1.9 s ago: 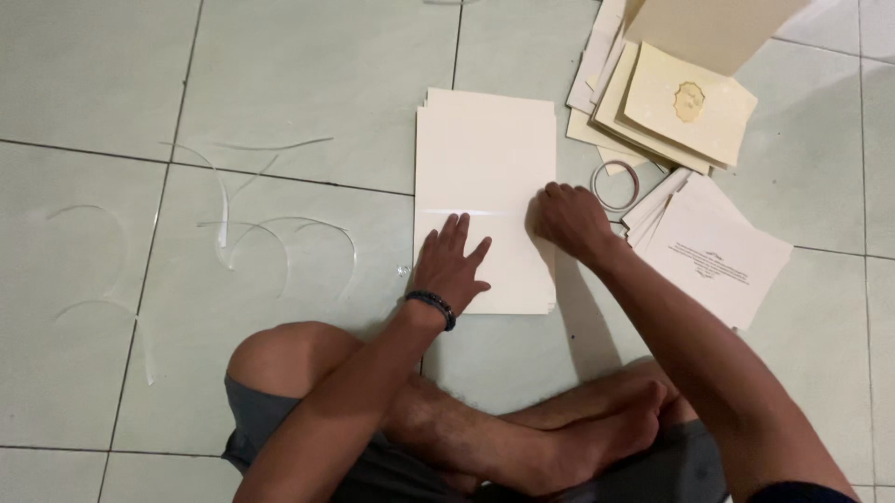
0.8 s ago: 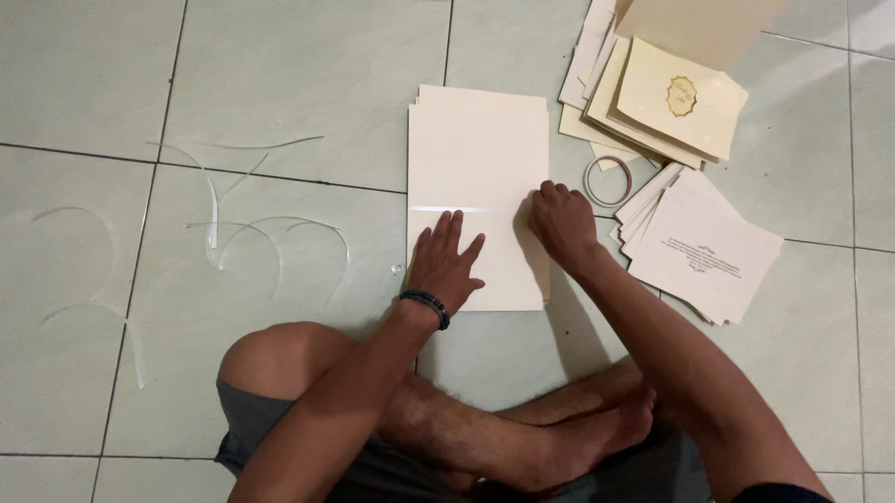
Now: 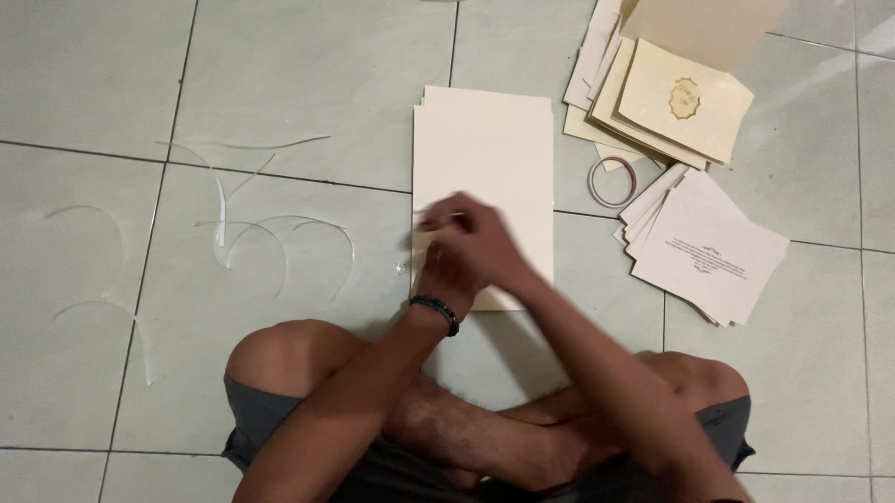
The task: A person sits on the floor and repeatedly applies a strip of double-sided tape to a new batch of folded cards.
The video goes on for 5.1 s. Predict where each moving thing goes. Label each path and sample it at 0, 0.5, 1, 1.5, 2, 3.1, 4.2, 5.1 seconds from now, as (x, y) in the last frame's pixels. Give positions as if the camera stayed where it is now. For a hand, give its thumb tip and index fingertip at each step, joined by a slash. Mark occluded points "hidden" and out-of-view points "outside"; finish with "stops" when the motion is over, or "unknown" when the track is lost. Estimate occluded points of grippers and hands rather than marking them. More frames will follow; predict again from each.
cream card with gold emblem: (484, 204) (484, 204) (484, 204) (484, 204) (490, 203) (487, 215) (493, 252) (494, 247)
thin tape backing strip: (462, 208) (454, 207) (428, 207) (262, 261) stops
right hand: (437, 242)/(436, 233) (490, 211)/(478, 195) (427, 242)/(432, 235) (396, 210)/(397, 200) (507, 183)/(513, 125) (494, 165)/(491, 177) (511, 235)/(499, 216) (423, 245)/(413, 223)

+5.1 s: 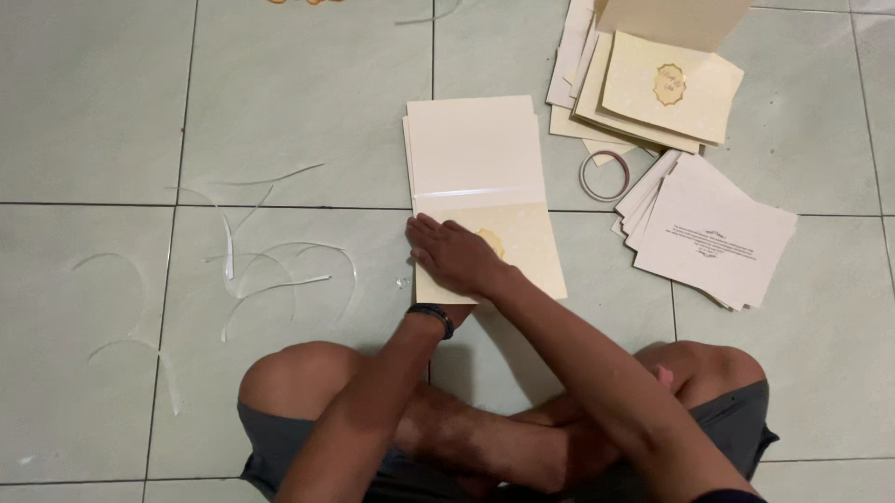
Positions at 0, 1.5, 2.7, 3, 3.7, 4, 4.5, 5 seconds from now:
cream card with gold emblem: (488, 253) (485, 209) stops
white printed insert sheet: (716, 240) (720, 248) (549, 254) (512, 287) (495, 282) (492, 270) (485, 259) (479, 257)
left hand: (474, 274)/(473, 243) (480, 273)/(482, 246) (505, 263)/(499, 244) (449, 254)/(445, 218) (437, 247)/(439, 234) (433, 243)/(425, 236) (419, 234)/(416, 229) (419, 233)/(416, 229)
right hand: (417, 257)/(408, 237) (633, 281)/(671, 231) (537, 320)/(524, 291) (578, 237)/(605, 199) (549, 249)/(549, 232) (549, 238)/(552, 218) (543, 227)/(545, 216) (539, 230)/(547, 225)

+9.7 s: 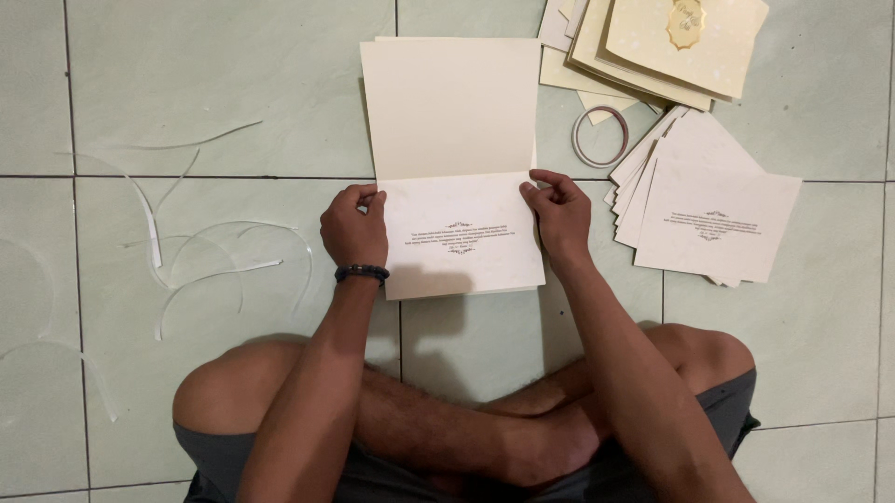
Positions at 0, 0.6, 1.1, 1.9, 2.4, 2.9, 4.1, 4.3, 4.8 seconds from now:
cream card with gold emblem: (456, 172) (456, 172) (456, 172) (456, 172) (456, 172) (461, 179) (467, 221) stops
left hand: (378, 204)/(375, 197) (379, 202)/(376, 196) (380, 202)/(378, 196) (441, 230)/(441, 197) (439, 233)/(434, 197) (466, 256)/(457, 220) (457, 276)/(457, 256) (458, 288)/(459, 270) (411, 323)/(412, 313)
right hand: (525, 194)/(534, 184) (525, 195)/(533, 184) (524, 197)/(530, 185) (457, 235)/(444, 203) (538, 204)/(536, 180) (539, 76)/(555, 65) (402, 219)/(405, 180) (474, 206)/(473, 174) (407, 214)/(392, 184)

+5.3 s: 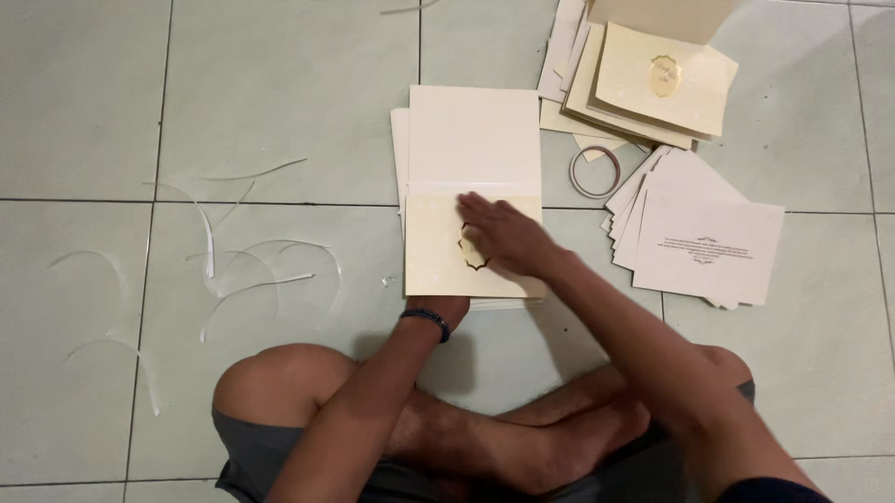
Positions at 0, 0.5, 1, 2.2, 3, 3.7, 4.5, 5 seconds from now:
cream card with gold emblem: (474, 246) (471, 250) (470, 254) (474, 256) (474, 257) (515, 100) (469, 232) (470, 232)
left hand: (498, 353)/(496, 349) (517, 357)/(512, 358) (504, 268)/(486, 232) (523, 317)/(504, 262) (526, 312)/(501, 255) (455, 258)/(449, 232) (436, 269)/(440, 253) (447, 277)/(439, 253)
right hand: (470, 241)/(462, 225) (521, 243)/(510, 219) (512, 233)/(497, 217) (404, 221)/(408, 214) (549, 204)/(556, 192) (562, 178)/(552, 145) (444, 283)/(450, 258) (469, 317)/(472, 272)

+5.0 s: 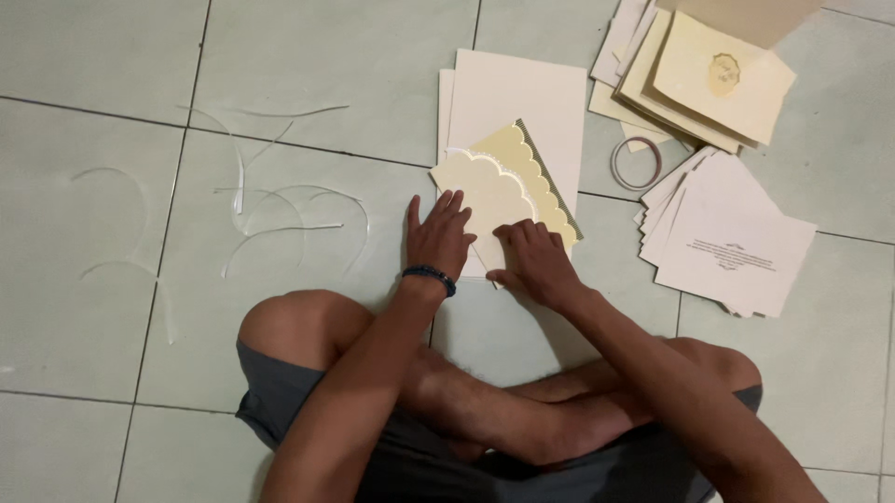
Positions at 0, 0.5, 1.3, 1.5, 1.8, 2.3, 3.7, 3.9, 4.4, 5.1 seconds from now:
cream card with gold emblem: (503, 203) (504, 202) (501, 200) (518, 189) (520, 166) (530, 160) (709, 70) stops
cream card with tape strip: (515, 112) (515, 112) (515, 112) (515, 112) (515, 112) (515, 112) (504, 173) stops
left hand: (476, 244)/(470, 219) (460, 215)/(430, 163) (448, 227)/(477, 206) (463, 206)/(472, 202) (455, 170)/(447, 144) (468, 168)/(457, 146) (481, 259)/(471, 223) (495, 260)/(487, 205) (486, 271)/(484, 216) (488, 271)/(485, 215)
right hand: (493, 286)/(501, 243) (494, 282)/(504, 245) (509, 297)/(502, 259) (586, 226)/(585, 203) (619, 206)/(601, 203) (556, 227)/(552, 233) (579, 211)/(574, 196) (565, 200)/(567, 189) (566, 205)/(569, 199) (572, 203)/(571, 200)

